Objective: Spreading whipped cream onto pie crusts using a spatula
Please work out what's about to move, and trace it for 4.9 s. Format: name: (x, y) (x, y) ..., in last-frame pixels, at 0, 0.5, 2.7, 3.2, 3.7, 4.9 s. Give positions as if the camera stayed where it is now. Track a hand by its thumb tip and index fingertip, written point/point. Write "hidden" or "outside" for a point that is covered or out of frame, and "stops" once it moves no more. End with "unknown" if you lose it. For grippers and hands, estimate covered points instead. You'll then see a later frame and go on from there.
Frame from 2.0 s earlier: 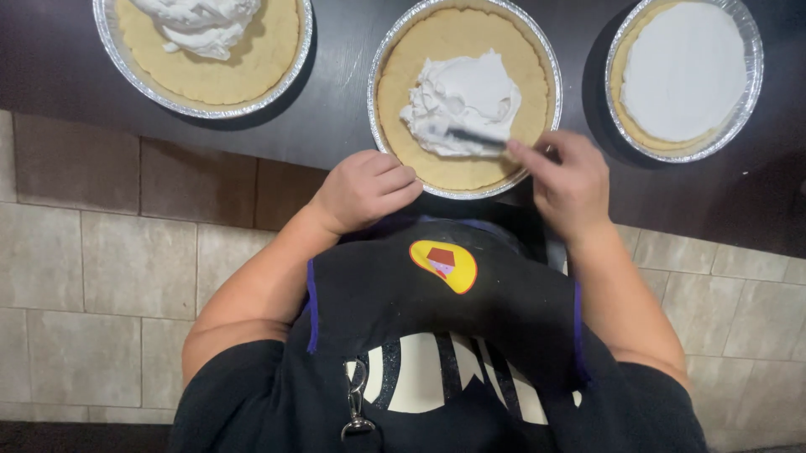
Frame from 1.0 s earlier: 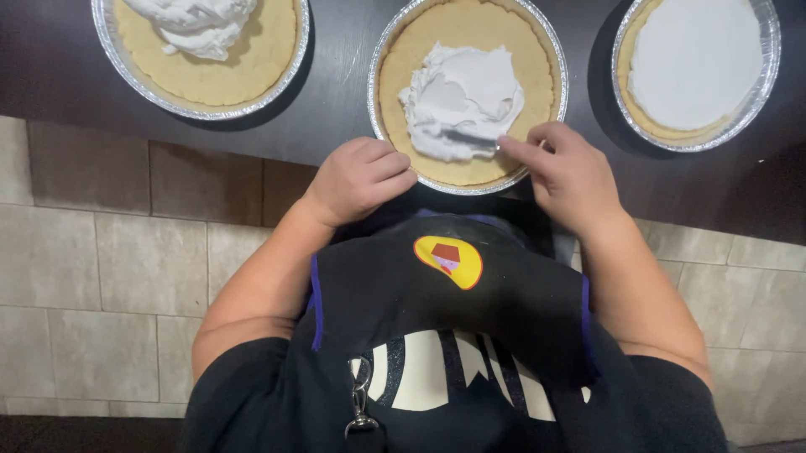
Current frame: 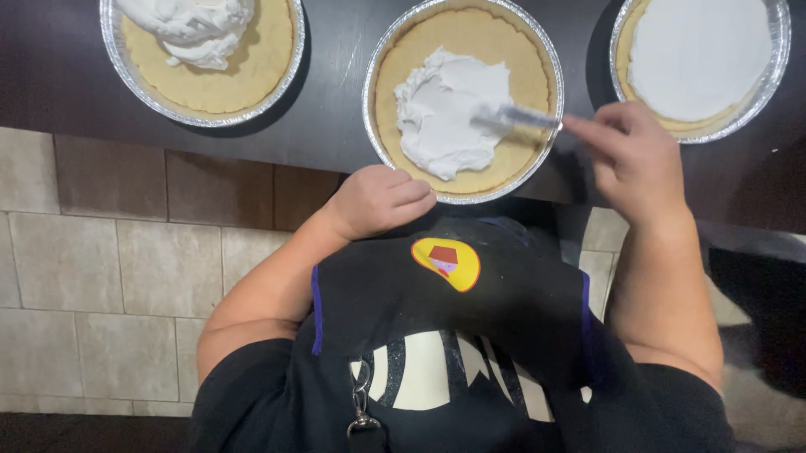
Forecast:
metal spatula: (544, 121) (529, 138) hidden hidden outside (556, 127)
pie crust with cream in foil pan: (462, 99) (475, 103) (453, 75) (460, 74) (487, 80) (482, 88)
left hand: (426, 192)/(427, 198) (402, 174)/(407, 179) (400, 157)/(393, 130) (406, 153)/(400, 127) (423, 170)/(421, 154) (424, 185)/(428, 175)
right hand: (598, 142)/(568, 120) (578, 153)/(550, 138) unknown

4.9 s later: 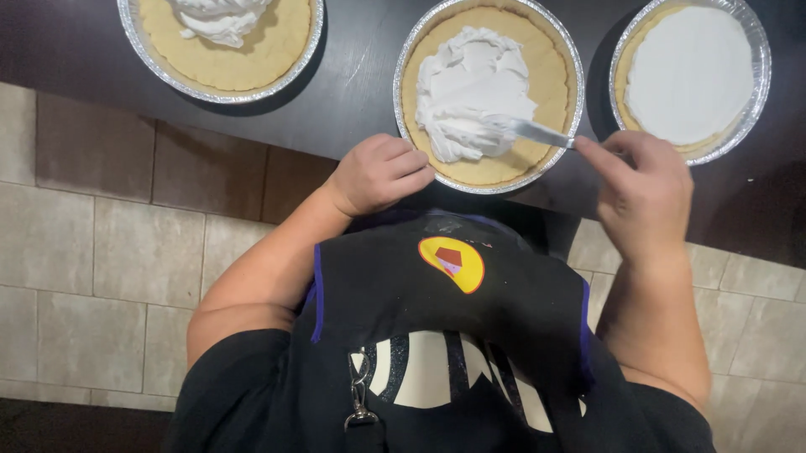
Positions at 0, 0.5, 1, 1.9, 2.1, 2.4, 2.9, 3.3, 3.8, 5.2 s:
metal spatula: (554, 138) (537, 139) (545, 77) (522, 52) (504, 105) (539, 70) (544, 84) (539, 115) (546, 89) (506, 136)
pie crust with cream in foil pan: (489, 93) (484, 109) (486, 99) (482, 98) (479, 95) (483, 97) stops
left hand: (425, 181)/(428, 173) (418, 183)/(420, 186) (442, 185)/(439, 192) (409, 163)/(407, 171) (397, 145)/(398, 153) (413, 161)/(411, 169) (409, 176)/(412, 173) (401, 180)/(409, 172) (416, 184)/(417, 180) (408, 177)/(408, 173)
right hand: (611, 155)/(570, 147) (585, 169)/(551, 146) (578, 115)/(560, 88) (556, 87)/(535, 59) (542, 116)/(521, 100) (581, 113)/(557, 79) (575, 117)/(550, 96) (578, 143)/(550, 126) (585, 124)/(561, 101) (543, 155)/(516, 141)

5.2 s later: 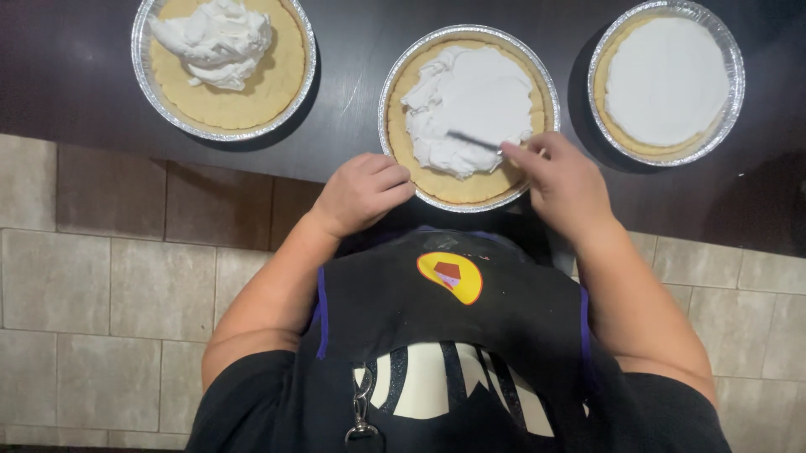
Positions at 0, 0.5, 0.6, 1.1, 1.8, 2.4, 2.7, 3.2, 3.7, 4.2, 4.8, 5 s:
metal spatula: (496, 147) (508, 161) (517, 154) (505, 155) (529, 140) (527, 163) (506, 145) (534, 82) (489, 92) (482, 66) (482, 80) (495, 82)
pie crust with cream in foil pan: (469, 118) (467, 115) (468, 114) (468, 111) (467, 108) (466, 107) (465, 102) (459, 101) (454, 99) stops
left hand: (405, 193)/(405, 190) (403, 190)/(405, 191) (409, 194)/(411, 193) (412, 198)/(414, 193) (409, 190)/(412, 189) (407, 186)/(407, 183) (403, 187)/(407, 183) (397, 182)/(404, 180) (396, 172)/(399, 176) (393, 171)/(396, 175) (393, 177)/(400, 176) (394, 180)/(402, 178)
right hand: (533, 162)/(506, 151) (568, 179)/(531, 164) (566, 174)/(531, 160) (548, 170)/(523, 158) (564, 162)/(542, 148) (567, 177)/(542, 168) (548, 154)/(525, 149) (572, 113)/(550, 91) (532, 105)/(512, 86) (525, 92)/(504, 65) (518, 103)/(499, 88) (534, 99)/(513, 86)

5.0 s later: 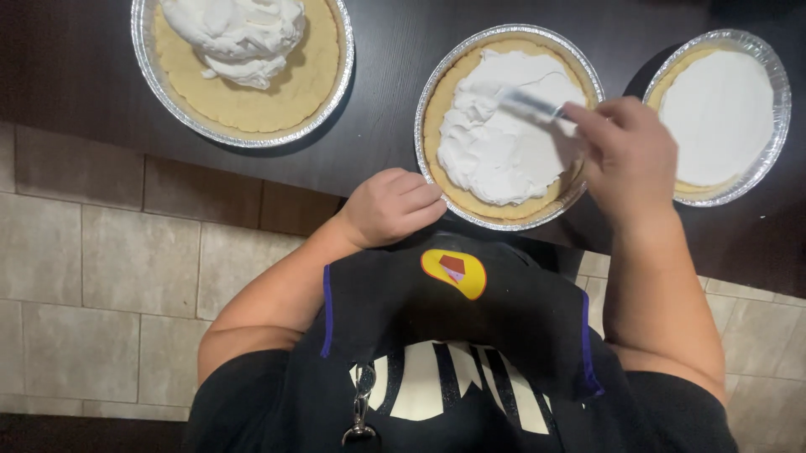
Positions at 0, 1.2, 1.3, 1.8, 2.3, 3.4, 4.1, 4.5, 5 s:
metal spatula: (547, 108) (570, 83) (570, 85) (537, 140) (544, 45) (510, 132) (537, 161) (557, 129) (567, 154)
pie crust with cream in foil pan: (510, 127) (538, 106) (539, 105) (529, 139) (517, 133) stops
left hand: (437, 212)/(441, 206) (471, 190)/(475, 190) (486, 200)/(494, 198) (469, 220)/(465, 214) (428, 184)/(434, 180) (430, 181)/(427, 182) stops
right hand: (586, 131)/(567, 116) (593, 108)/(589, 81) (598, 114)/(588, 86) (583, 155)/(558, 142) (609, 61)/(573, 44) (567, 131)/(534, 130) (592, 164)/(559, 153) (597, 149)/(573, 137) (605, 180)/(583, 166)

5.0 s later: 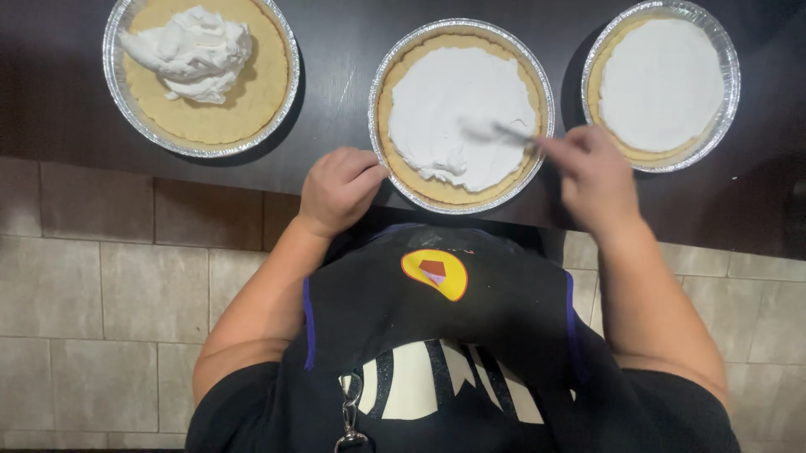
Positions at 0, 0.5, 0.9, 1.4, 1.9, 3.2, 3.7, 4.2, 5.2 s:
metal spatula: (524, 137) (501, 101) (529, 76) (521, 137) (527, 163) (509, 92) (490, 97) (501, 136) (479, 130)
left hand: (379, 169)/(382, 173) (380, 169)/(382, 172) (379, 168)/(386, 168) (378, 169)/(383, 169) (374, 168)/(382, 169) (389, 210)/(396, 201) (385, 188)/(385, 186) (379, 187)/(382, 185) (382, 181)/(385, 184)
right hand: (564, 158)/(539, 146) (532, 119)/(510, 109) (556, 102)/(540, 84) (573, 152)/(540, 139) (583, 183)/(541, 165) (543, 115)/(524, 99) (544, 109)/(506, 86) (556, 136)/(517, 120) (533, 142)/(499, 129)

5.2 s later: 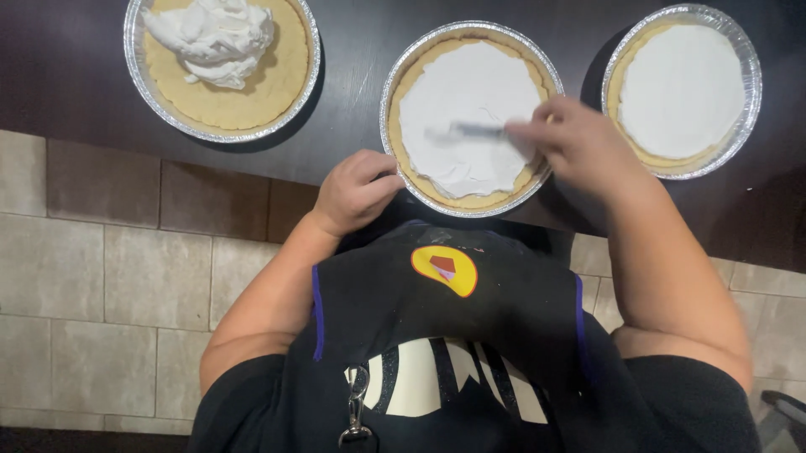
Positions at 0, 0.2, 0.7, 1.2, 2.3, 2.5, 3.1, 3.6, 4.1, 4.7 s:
metal spatula: (494, 131) (527, 160) (512, 176) (557, 129) (650, 200) (722, 234) outside outside (603, 142) (520, 64)
pie crust with cream in foil pan: (472, 118) (472, 120) (473, 119) (474, 121) (468, 124) (461, 123) (476, 123) (477, 126) (473, 139) (463, 124)
left hand: (396, 177)/(398, 180) (394, 179)/(399, 181) (398, 180)/(398, 186) (396, 178)/(398, 181) (389, 184)/(393, 183) (389, 180)/(389, 186) (449, 224)/(451, 218) (484, 212)/(486, 214) (387, 189)/(395, 191) (377, 168)/(384, 172)
right hand: (547, 144)/(514, 130) (583, 157)/(547, 147) (556, 177)/(530, 173) (600, 151)/(579, 129) (684, 236)/(677, 214) outside outside outside (650, 176)/(627, 149) (575, 82)/(542, 62)

